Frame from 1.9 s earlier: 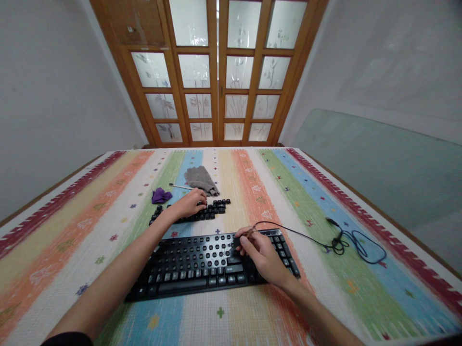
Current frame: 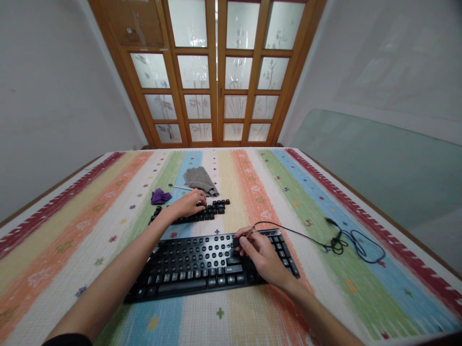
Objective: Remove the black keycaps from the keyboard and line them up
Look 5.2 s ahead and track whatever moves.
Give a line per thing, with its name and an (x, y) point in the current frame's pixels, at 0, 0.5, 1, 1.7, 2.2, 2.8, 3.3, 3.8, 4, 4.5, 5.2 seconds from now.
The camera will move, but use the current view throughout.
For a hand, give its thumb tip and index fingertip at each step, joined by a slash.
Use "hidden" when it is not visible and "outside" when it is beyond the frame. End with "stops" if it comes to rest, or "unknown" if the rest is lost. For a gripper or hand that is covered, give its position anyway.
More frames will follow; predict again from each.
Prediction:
small metal keycap puller: (249, 233) (250, 233) (254, 229) (261, 233) (256, 238) (250, 244) (239, 255) (238, 254) (237, 256) (238, 257) (225, 223)
wide black keycap: (235, 254) (235, 254) (235, 254) (235, 254) (235, 254) (235, 254) (235, 254) (235, 254) (235, 254) (237, 258) (228, 228)
left hand: (204, 207)/(204, 209) (194, 202)/(198, 202) (199, 198)/(204, 196) (207, 195)/(204, 205) (211, 220)/(213, 219) (233, 266)/(229, 262) (233, 266)/(231, 265) (234, 265)/(232, 263) (233, 264)/(232, 261) (232, 264)/(231, 262) (184, 225)/(185, 216)
right hand: (241, 238)/(235, 241) (242, 237)/(236, 240) (246, 233)/(242, 234) (253, 238)/(248, 238) (250, 246)/(245, 247) (251, 249)/(250, 258) (243, 264)/(244, 263) (242, 264)/(243, 262) (242, 263)/(241, 261) (244, 262)/(244, 262) (231, 226)/(230, 224)

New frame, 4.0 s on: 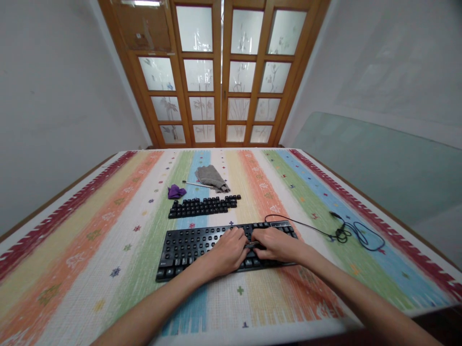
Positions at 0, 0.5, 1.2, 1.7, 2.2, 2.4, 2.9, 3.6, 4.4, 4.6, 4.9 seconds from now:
small metal keycap puller: (251, 243) (252, 245) (238, 215) (235, 210) (237, 208) (237, 208) (237, 209) (243, 190) (238, 190) stops
wide black keycap: (250, 246) (250, 246) (240, 220) (237, 212) (237, 211) stops
left hand: (249, 250)/(247, 247) (248, 250)/(246, 249) (204, 214)/(204, 207) (169, 211)/(169, 206) stops
right hand: (257, 250)/(255, 248) (258, 249)/(258, 248) (244, 218)/(243, 216) (241, 214)/(240, 213) (240, 213)/(238, 212) (239, 213)/(238, 212) (239, 213)/(237, 211) (237, 192)/(241, 194) (228, 196)/(238, 196) stops

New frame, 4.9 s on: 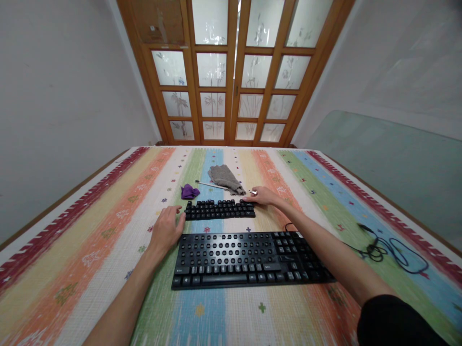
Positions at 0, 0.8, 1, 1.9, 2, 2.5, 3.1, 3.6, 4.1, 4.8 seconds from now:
small metal keycap puller: (254, 193) (252, 191) (250, 190) (240, 189) (240, 189) (240, 190) (241, 190) (241, 190) (241, 191) (246, 190)
right hand: (243, 199)/(253, 200) (240, 199)/(252, 200) (240, 199)/(252, 199) (236, 200)/(241, 201) (236, 200)/(241, 201) (237, 199)/(241, 201) (238, 198)/(243, 201) stops

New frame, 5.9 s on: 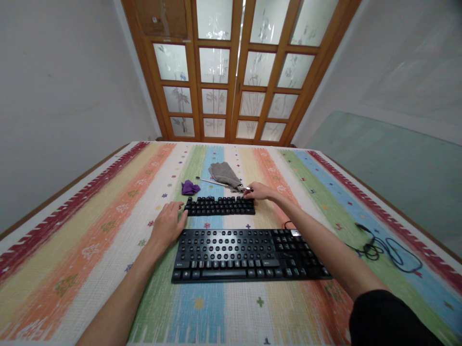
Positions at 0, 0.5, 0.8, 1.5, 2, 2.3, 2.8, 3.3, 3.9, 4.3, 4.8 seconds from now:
small metal keycap puller: (248, 188) (253, 188) (255, 188) (254, 190) (255, 190) (260, 183) (273, 192) (265, 217) (203, 247) (183, 256) (181, 260)
left hand: (186, 211)/(185, 207) (186, 211)/(185, 207) (186, 211)/(186, 207) (187, 212)/(186, 208) (187, 212)/(186, 208) (186, 210)/(184, 207) (184, 211)/(182, 210) (181, 251)/(180, 249) (174, 267)/(179, 261) (178, 268)/(181, 262) (180, 269)/(180, 265)
right hand: (246, 198)/(244, 198) (251, 197)/(247, 198) (253, 197)/(250, 199) (254, 198)/(250, 200) (253, 196)/(254, 200) (260, 190)/(258, 195) (272, 199)/(269, 205) (258, 224)/(257, 227) (195, 257)/(195, 258) (187, 263)/(192, 258) (188, 270)/(191, 260)

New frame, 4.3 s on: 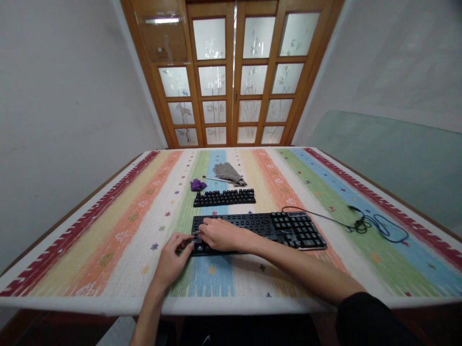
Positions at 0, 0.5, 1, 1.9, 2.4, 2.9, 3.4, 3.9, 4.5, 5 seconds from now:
small metal keycap puller: (196, 234) (195, 238) (192, 244) (194, 246) (194, 248) (197, 245) (195, 246) (194, 246) (195, 246) (197, 222)
wide black keycap: (196, 240) (196, 240) (196, 240) (196, 240) (196, 240) (196, 240) (196, 240) (196, 240) (194, 249) (194, 224)
left hand: (193, 242)/(195, 240) (195, 243)/(194, 243) (196, 248)/(194, 251) (194, 250)/(195, 252) (194, 249)/(193, 253) (192, 249)/(194, 253) (189, 249)/(194, 252) (186, 251)/(193, 254) (189, 248)/(195, 252) (193, 223)/(195, 221)
right hand: (200, 237)/(204, 236) (201, 245)/(203, 239) (195, 256)/(200, 245) (196, 257)/(200, 244) (195, 254)/(199, 243) (201, 251)/(204, 245) (199, 252)/(202, 242) (199, 250)/(203, 244) (199, 250)/(203, 243) (199, 226)/(201, 219)

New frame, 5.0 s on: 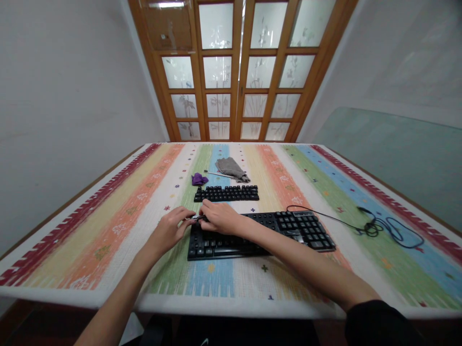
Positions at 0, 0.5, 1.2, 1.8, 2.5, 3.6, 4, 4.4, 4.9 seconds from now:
small metal keycap puller: (197, 217) (215, 193) (225, 191) (226, 191) (229, 194) (220, 206) (212, 221) (218, 222) (204, 220)
wide black keycap: (194, 220) (197, 205) stops
left hand: (193, 219)/(196, 217) (194, 208)/(195, 207) (195, 208)/(194, 207) (196, 210)/(195, 210) (196, 206)/(193, 199) (198, 206)/(192, 197) (197, 206)/(192, 197) (198, 213)/(198, 211) (198, 241)/(204, 238)
right hand: (200, 222)/(202, 214) (217, 199)/(216, 201) (224, 199)/(224, 203) (225, 200)/(225, 205) (226, 200)/(225, 205) (216, 216)/(215, 218) (208, 231)/(208, 235) (213, 229)/(212, 233) (200, 229)/(206, 234)

